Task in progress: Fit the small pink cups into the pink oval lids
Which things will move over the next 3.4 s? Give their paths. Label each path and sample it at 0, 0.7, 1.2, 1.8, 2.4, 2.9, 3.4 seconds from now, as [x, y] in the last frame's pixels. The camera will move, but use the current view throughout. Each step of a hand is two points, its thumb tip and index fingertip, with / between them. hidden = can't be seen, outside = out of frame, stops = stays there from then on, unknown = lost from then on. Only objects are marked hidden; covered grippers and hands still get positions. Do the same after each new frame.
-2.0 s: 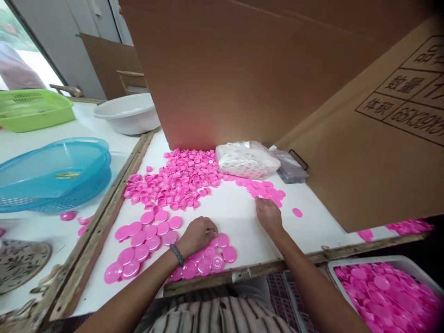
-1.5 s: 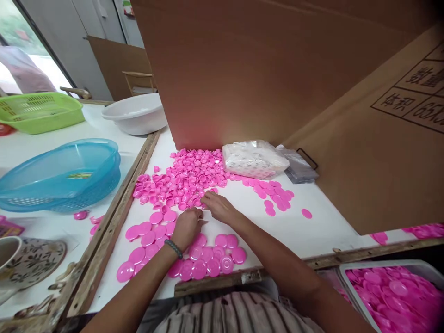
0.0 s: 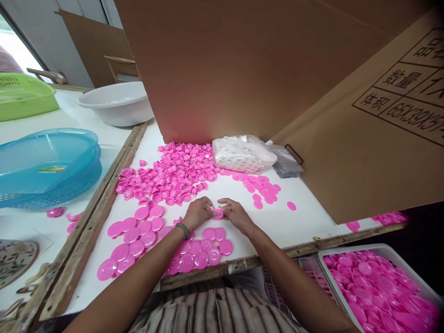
pink oval lid: [218, 214] [214, 211] [211, 214] [206, 221] hidden hidden hidden
small pink cup: hidden hidden hidden [202, 188] [225, 202] [225, 210] hidden
pink oval lid: hidden hidden hidden hidden hidden [237, 212] [223, 210]
left hand: [220, 214]/[213, 208] [215, 208]/[209, 204] [210, 215]/[207, 208] [210, 222]/[209, 218] [216, 214]/[211, 213] [225, 207]/[224, 207] [219, 208]/[218, 211]
right hand: [221, 207]/[217, 204] [213, 213]/[218, 215] [212, 217]/[210, 218] [206, 187]/[202, 186] [235, 198]/[233, 199] [239, 215]/[235, 214] [225, 214]/[224, 216]

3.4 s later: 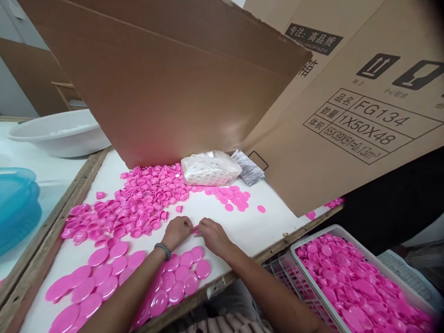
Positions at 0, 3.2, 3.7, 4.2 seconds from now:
plastic-wrapped gray pack: [248, 167] [262, 163] [265, 164] [266, 164]
right hand: [199, 232]/[199, 235] [261, 173]/[272, 170] [262, 171]/[275, 170] [264, 174]/[275, 169]

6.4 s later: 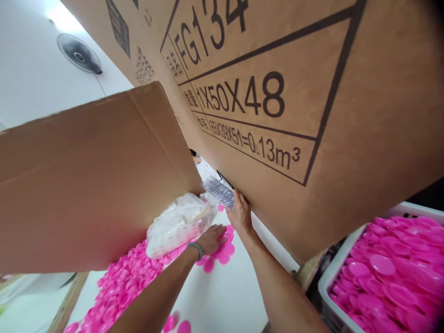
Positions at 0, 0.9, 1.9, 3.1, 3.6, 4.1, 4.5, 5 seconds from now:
plastic-wrapped gray pack: [221, 192] [216, 200] [209, 206] [214, 212] [215, 209] [212, 211] stops
small pink cup: hidden hidden [172, 320] [172, 320] [172, 320] [172, 320] [172, 320] [179, 307]
left hand: [227, 238]/[227, 228] [262, 165]/[208, 81] unknown
right hand: [230, 206]/[232, 189] [228, 214]/[227, 202] [216, 224]/[217, 203] [218, 237]/[213, 214] [226, 230]/[220, 209] [217, 232]/[219, 205] [183, 278]/[182, 277] [173, 315]/[176, 319]

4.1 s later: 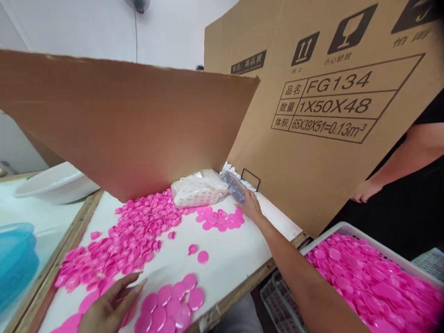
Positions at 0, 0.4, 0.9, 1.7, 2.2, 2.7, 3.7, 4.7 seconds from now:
small pink cup: [193, 249] [193, 249] [200, 241] hidden hidden [206, 249] [186, 246] [187, 245]
pink oval lid: [203, 257] [203, 257] [203, 257] [200, 253] [198, 253] [187, 255] [186, 250] [187, 247]
left hand: [140, 287]/[138, 277] [144, 287]/[147, 277] [174, 273]/[177, 273] [201, 256]/[196, 250] [196, 255]/[195, 252] [185, 252]/[181, 256] [184, 253]/[183, 244] [186, 252]/[184, 244]
right hand: [236, 203]/[245, 185] [217, 221]/[213, 221] [198, 244]/[198, 248] [206, 253]/[204, 258] [207, 251]/[207, 258] [208, 249]/[209, 258] [193, 248]/[191, 255] [195, 245]/[190, 250]

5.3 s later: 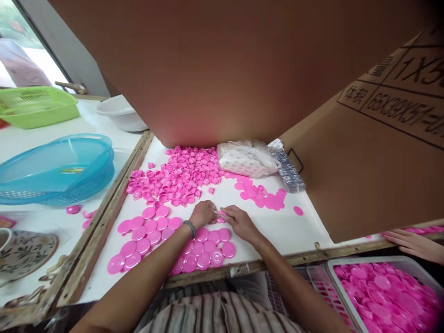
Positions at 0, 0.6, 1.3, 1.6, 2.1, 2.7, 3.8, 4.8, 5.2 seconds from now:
pink oval lid: [221, 217] [218, 223] [210, 232] [210, 232] [210, 232] [210, 232] [210, 232] hidden hidden
pink oval lid: hidden hidden [228, 206] [221, 208] [221, 208] [222, 209] [222, 212] [220, 224] [218, 232]
small pink cup: hidden hidden hidden hidden [229, 203] [232, 208] [222, 210] hidden hidden
pink oval lid: hidden hidden hidden hidden hidden hidden hidden [242, 194] [228, 199]
left hand: [221, 216]/[215, 212] [217, 218]/[217, 217] [214, 226]/[210, 231] [211, 218]/[207, 217] [222, 214]/[221, 205] [221, 212]/[222, 205] [223, 213]/[221, 209] [221, 218]/[223, 214] [223, 223]/[220, 226]
right hand: [223, 217]/[218, 212] [233, 205]/[231, 200] [230, 205]/[228, 208] [221, 204]/[217, 203] [228, 196]/[228, 200] [233, 211]/[230, 204] [225, 207]/[222, 205] [233, 178]/[228, 175] [232, 192]/[228, 196]

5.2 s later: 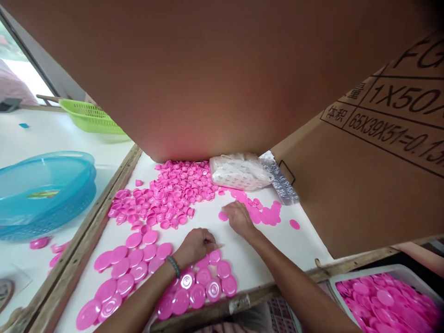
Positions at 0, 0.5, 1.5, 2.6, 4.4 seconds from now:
pink oval lid: [223, 216] [222, 221] [216, 229] [217, 226] [226, 231]
small pink cup: hidden [230, 215] [231, 228] [217, 224] hidden
left hand: [218, 245]/[215, 249] [225, 224]/[225, 221] [215, 234]/[217, 223] [218, 229]/[216, 222] [221, 229]/[221, 223]
right hand: [227, 208]/[223, 212] [232, 208]/[228, 210] [231, 229]/[229, 235] [226, 226]/[219, 232] [222, 236]/[222, 229]

